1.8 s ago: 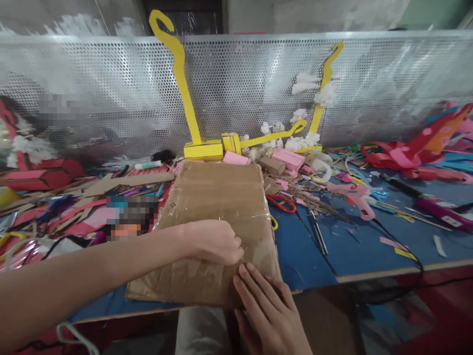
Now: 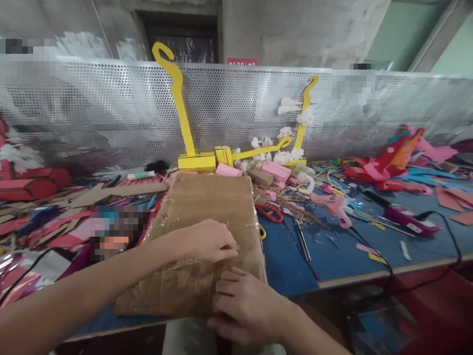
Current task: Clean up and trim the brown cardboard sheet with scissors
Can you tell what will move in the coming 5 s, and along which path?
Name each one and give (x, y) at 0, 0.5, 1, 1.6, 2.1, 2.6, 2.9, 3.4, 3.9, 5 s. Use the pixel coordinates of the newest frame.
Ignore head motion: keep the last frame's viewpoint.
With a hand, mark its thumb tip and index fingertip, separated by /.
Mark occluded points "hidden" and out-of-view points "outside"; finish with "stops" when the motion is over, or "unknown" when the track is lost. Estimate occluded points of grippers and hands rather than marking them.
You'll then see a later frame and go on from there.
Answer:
brown cardboard sheet: (205, 230) (202, 228) (209, 224) (215, 226) (214, 225) (215, 227) (216, 232) stops
clear packing tape: (234, 251) (223, 245) (196, 245) (193, 242) (194, 240) (200, 243) (207, 232) (207, 248) (199, 250) (190, 251)
left hand: (235, 254)/(222, 259) (231, 241)/(213, 250) (210, 216)/(200, 234) (199, 212)/(195, 230) (177, 205)/(178, 199) (160, 256)/(148, 239) (167, 264)/(166, 252) (174, 267)/(178, 252) stops
right hand: (210, 325)/(220, 318) (216, 304)/(227, 313) (217, 303)/(205, 283) (212, 317)/(201, 265) (208, 327)/(203, 265) (205, 291)/(188, 278) (200, 248)/(191, 242) (208, 248)/(215, 254) (197, 250)/(194, 228) (197, 246)/(200, 249)

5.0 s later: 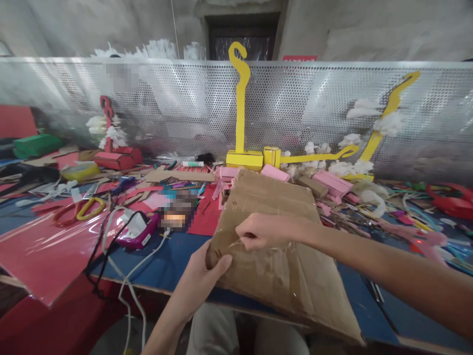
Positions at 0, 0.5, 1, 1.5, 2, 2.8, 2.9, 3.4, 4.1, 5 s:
brown cardboard sheet: (275, 237) (274, 239) (274, 240) (278, 241) (285, 245) (287, 249) (288, 250) (289, 247) (288, 248) (284, 226)
clear packing tape: (251, 247) (261, 253) (261, 253) (270, 254) (285, 261) (270, 260) (271, 261) (274, 257) (282, 258) (288, 238)
left hand: (232, 255)/(232, 244) (231, 255)/(231, 252) (231, 253)/(227, 257) (232, 254)/(229, 257) (229, 254)/(229, 255) (240, 261)/(238, 261) (241, 262)/(239, 263) (240, 259)/(238, 260) (239, 259)/(238, 261) (231, 252)/(231, 252)
right hand: (251, 243)/(256, 246) (217, 241)/(207, 241) (211, 237)/(212, 241) (216, 239)/(218, 242) (228, 238)/(226, 243) (232, 244)/(238, 253) (235, 247)/(241, 256) (228, 239)/(244, 251) (232, 248)/(242, 255) (294, 226)/(310, 227)

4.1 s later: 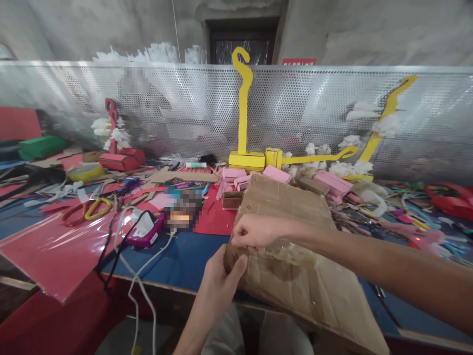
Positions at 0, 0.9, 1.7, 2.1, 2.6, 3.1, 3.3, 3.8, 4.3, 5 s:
brown cardboard sheet: (292, 245) (288, 223) (289, 240) (288, 242) (288, 243) (287, 243) (285, 239) (288, 244) (293, 249) (296, 252)
clear packing tape: (287, 254) (292, 235) (284, 249) (285, 245) (297, 235) (293, 225) (296, 223) (293, 237) (293, 237) (297, 214)
left hand: (246, 255)/(244, 258) (238, 248)/(237, 249) (240, 253)/(237, 256) (242, 258)/(240, 257) (242, 259)/(239, 255) (241, 257)/(238, 259) (241, 256)/(238, 260) (243, 252)/(243, 246) (243, 233)/(242, 244) (238, 234)/(240, 243)
right hand: (238, 245)/(248, 251) (298, 224)/(313, 225) (278, 248)/(269, 243) (279, 236)/(287, 244) (292, 209)/(305, 226) (298, 198)/(296, 203) (301, 196)/(304, 180) (244, 216)/(224, 218) (237, 224)/(238, 227) (245, 228)/(243, 227)

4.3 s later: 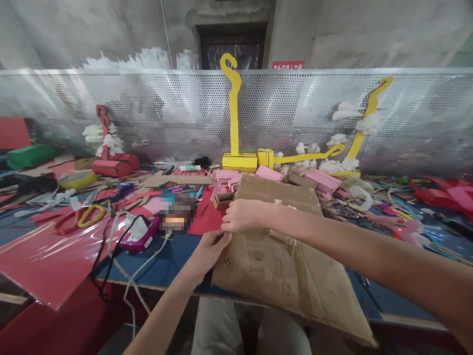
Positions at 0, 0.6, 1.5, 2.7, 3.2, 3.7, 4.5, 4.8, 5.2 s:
brown cardboard sheet: (282, 245) (286, 247) (281, 244) (280, 236) (275, 222) (266, 226) (275, 228) (273, 225) (269, 220)
clear packing tape: (282, 234) (285, 211) (285, 215) (269, 214) (311, 202) (306, 208) (311, 210) (313, 202) (324, 188)
left hand: (234, 232)/(235, 242) (230, 234)/(233, 242) (233, 236)/(232, 245) (232, 235)/(231, 242) (227, 235)/(226, 243) (226, 236)/(223, 244) (236, 242)/(227, 247) (232, 241)/(223, 250) (226, 240)/(220, 248)
right hand: (230, 223)/(231, 227) (237, 227)/(235, 226) (227, 226)/(236, 235) (265, 199)/(277, 211) (338, 180)/(346, 199) (400, 164)/(383, 166) (297, 227)/(298, 215) (310, 212)/(312, 201) (333, 190)/(334, 182)

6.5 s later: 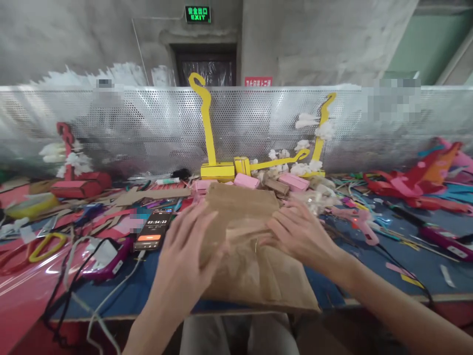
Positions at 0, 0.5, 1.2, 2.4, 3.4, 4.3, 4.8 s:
clear packing tape: (270, 229) (272, 217) (261, 201) (273, 251) (247, 227) (259, 242) (266, 249)
left hand: (222, 240)/(217, 215) (243, 234)/(245, 233) (263, 245)/(260, 219) (233, 255)/(259, 238) (235, 234)/(227, 220) (248, 248)/(250, 247) (255, 250)/(259, 248)
right hand: (261, 235)/(270, 230) (258, 271)/(253, 217) (264, 241)/(262, 214) unknown

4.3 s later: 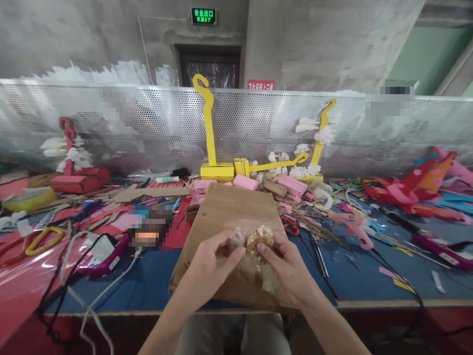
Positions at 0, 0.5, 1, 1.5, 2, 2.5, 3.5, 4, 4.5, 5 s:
clear packing tape: (256, 242) (260, 249) (245, 252) (234, 247) (256, 263) (245, 254) (252, 260) (247, 257) (319, 163) (314, 190)
left hand: (244, 248)/(246, 247) (251, 250)/(255, 248) (247, 243)/(244, 239) (233, 237)/(223, 240) (246, 258)/(246, 259) (244, 251)/(235, 250) (245, 284)/(251, 271) (246, 266)/(244, 269) unknown
right hand: (258, 244)/(252, 238) (262, 244)/(257, 238) (252, 264)/(245, 234) (254, 283)/(249, 238) (248, 266)/(245, 260) (237, 279)/(237, 256) (252, 256)/(248, 268) (252, 269)/(260, 278) (313, 173)/(325, 167) (295, 197)/(294, 195)

